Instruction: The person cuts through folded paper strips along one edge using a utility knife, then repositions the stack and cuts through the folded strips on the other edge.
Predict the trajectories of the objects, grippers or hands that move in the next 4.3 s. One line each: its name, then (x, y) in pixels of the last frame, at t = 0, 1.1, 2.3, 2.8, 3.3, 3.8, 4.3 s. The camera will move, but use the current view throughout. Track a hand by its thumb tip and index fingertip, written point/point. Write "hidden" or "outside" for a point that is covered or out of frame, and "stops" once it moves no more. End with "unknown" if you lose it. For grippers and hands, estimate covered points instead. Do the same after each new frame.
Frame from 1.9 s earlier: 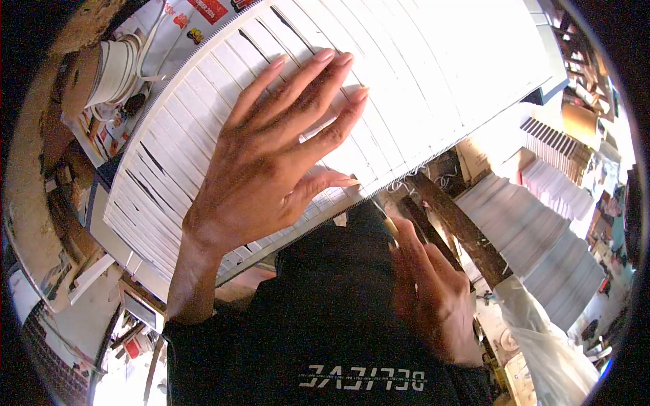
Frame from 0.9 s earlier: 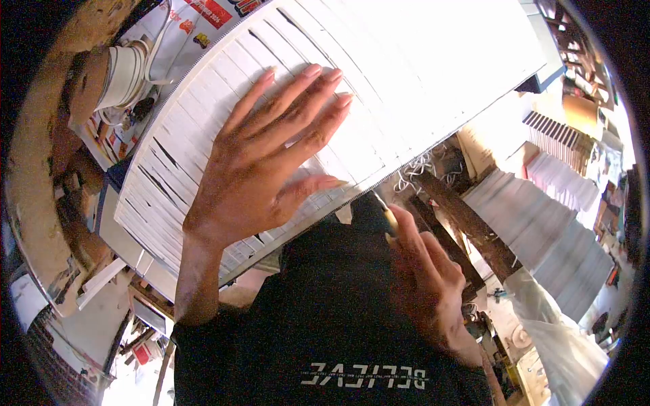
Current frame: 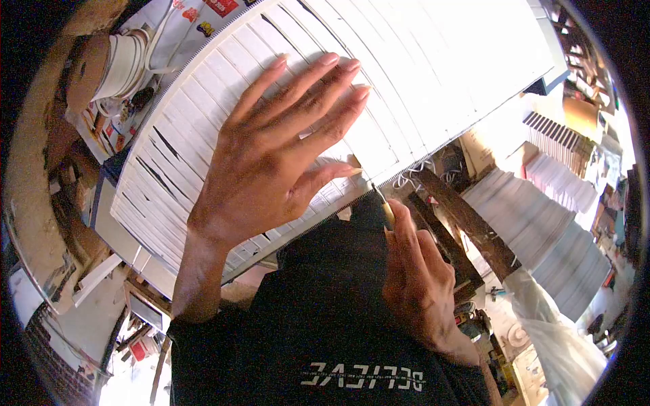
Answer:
utility knife: (386, 207) (394, 225) (384, 228) (405, 262) (366, 215) (351, 207) (352, 208)
left hand: (347, 167)/(364, 93) (334, 181)/(346, 96) unknown
right hand: (396, 246)/(395, 204) (400, 264)/(405, 232) (393, 275)/(396, 224) (405, 287)/(408, 255) (373, 246)/(372, 207) (367, 244)/(355, 200) (363, 241)/(356, 203)

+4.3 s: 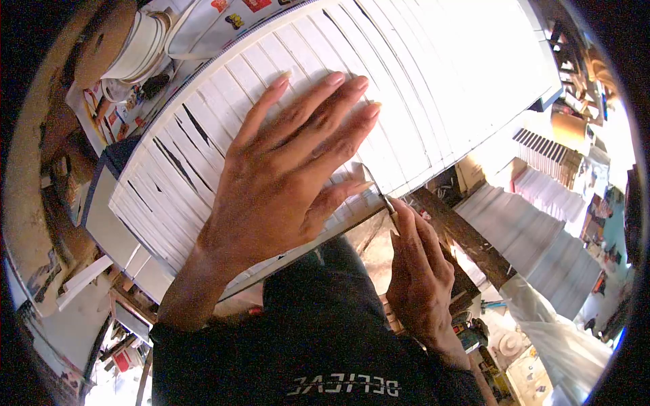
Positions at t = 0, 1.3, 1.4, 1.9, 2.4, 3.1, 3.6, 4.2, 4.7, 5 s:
utility knife: (390, 208) (389, 235) (388, 235) (387, 235) (388, 239) (382, 244) (372, 240) stops
right hand: (398, 241)/(398, 202) (397, 268)/(398, 228) (396, 267)/(395, 227) (397, 266)/(395, 227) (406, 285)/(399, 233) (389, 281)/(389, 240) (381, 277)/(380, 235) stops

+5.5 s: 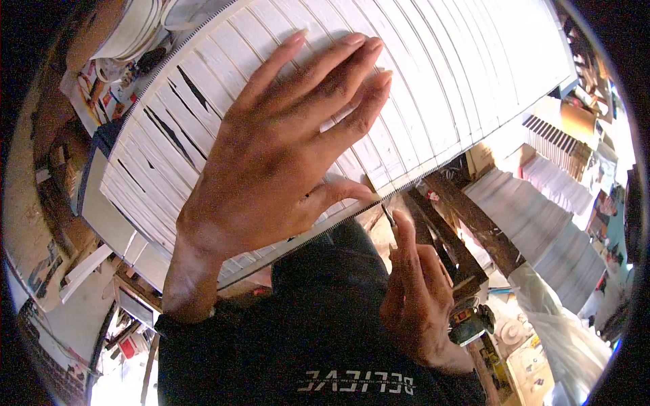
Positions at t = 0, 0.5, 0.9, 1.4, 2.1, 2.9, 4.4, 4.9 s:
utility knife: (390, 218) (394, 235) (390, 223) (379, 224) (385, 237) (380, 238) (358, 239) (354, 241)
left hand: (369, 196)/(386, 81) (354, 209)/(372, 82) (351, 207)/(353, 99) (346, 193)/(357, 100) (336, 188)/(354, 101) (327, 210)/(338, 115) (313, 218)/(321, 126) (316, 222)/(321, 127)
right hand: (399, 262)/(404, 213) (404, 267)/(399, 225) (395, 263)/(402, 218) (389, 262)/(386, 218) (396, 282)/(397, 235) (385, 275)/(389, 237) (371, 289)/(365, 239) (370, 280)/(362, 239)

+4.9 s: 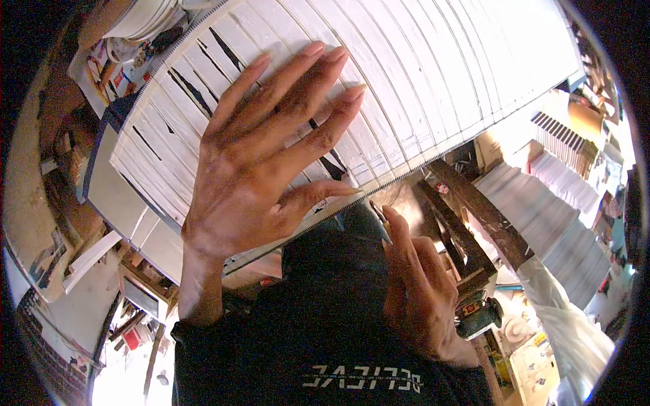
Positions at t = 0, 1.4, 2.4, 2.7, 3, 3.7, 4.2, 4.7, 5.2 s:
utility knife: (381, 215) (376, 215) (365, 222) (364, 224) (364, 222) (362, 222) (368, 234) (384, 256) (346, 230)
left hand: (347, 192)/(357, 95) (334, 180)/(335, 90) (325, 190)/(337, 104) (324, 190)/(336, 105) unknown
right hand: (395, 258)/(391, 212) (391, 254)/(384, 205) (372, 256)/(372, 214) (369, 258)/(372, 216) (371, 258)/(370, 216) (371, 264)/(369, 215) (381, 293)/(378, 232) (383, 285)/(392, 250) (354, 265)/(353, 221)

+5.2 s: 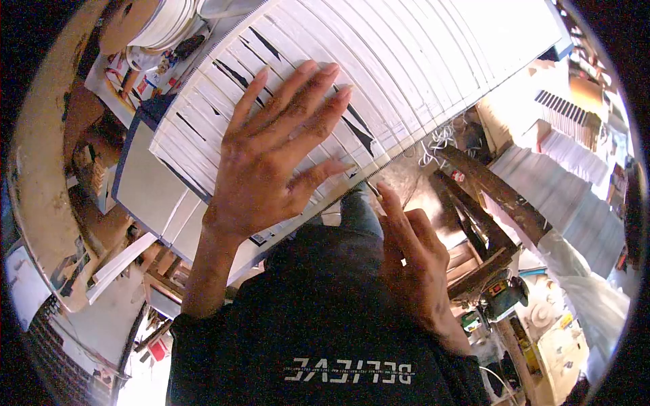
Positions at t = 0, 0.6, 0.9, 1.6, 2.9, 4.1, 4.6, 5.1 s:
utility knife: (377, 194) (380, 197) (381, 194) (408, 229) (368, 204) (355, 206) (353, 204) (360, 210)
right hand: (387, 228)/(383, 182) (396, 254)/(390, 189) (394, 250)/(389, 189) (407, 254)/(406, 223) (389, 252)/(378, 206) (363, 241)/(360, 207) (364, 240)/(361, 208) (371, 242)/(365, 211)

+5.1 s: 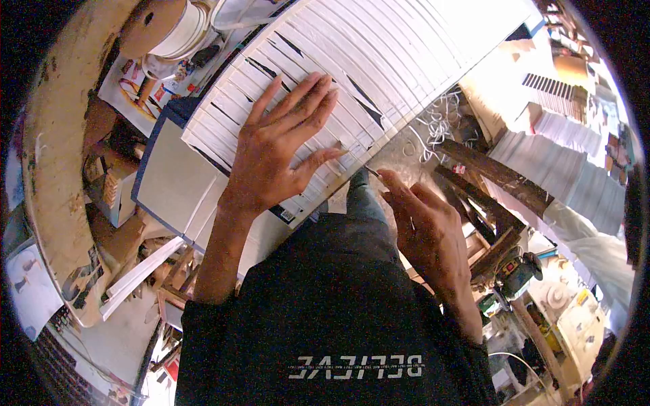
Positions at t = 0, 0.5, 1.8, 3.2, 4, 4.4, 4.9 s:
utility knife: (378, 176) (380, 177) (412, 214) (370, 193) (354, 191) (355, 192) (373, 207)
left hand: (335, 149)/(336, 94) (334, 148)/(335, 94) (329, 158)/(329, 100) (324, 163)/(324, 106) (317, 169)/(315, 114) (317, 169)/(314, 113) (317, 175)/(314, 114)
right hand: (391, 204)/(383, 175) (396, 204)/(386, 176) (416, 234)/(413, 213) (384, 236)/(379, 190) (368, 225)/(358, 189) (377, 237)/(362, 191) (385, 237)/(374, 205)

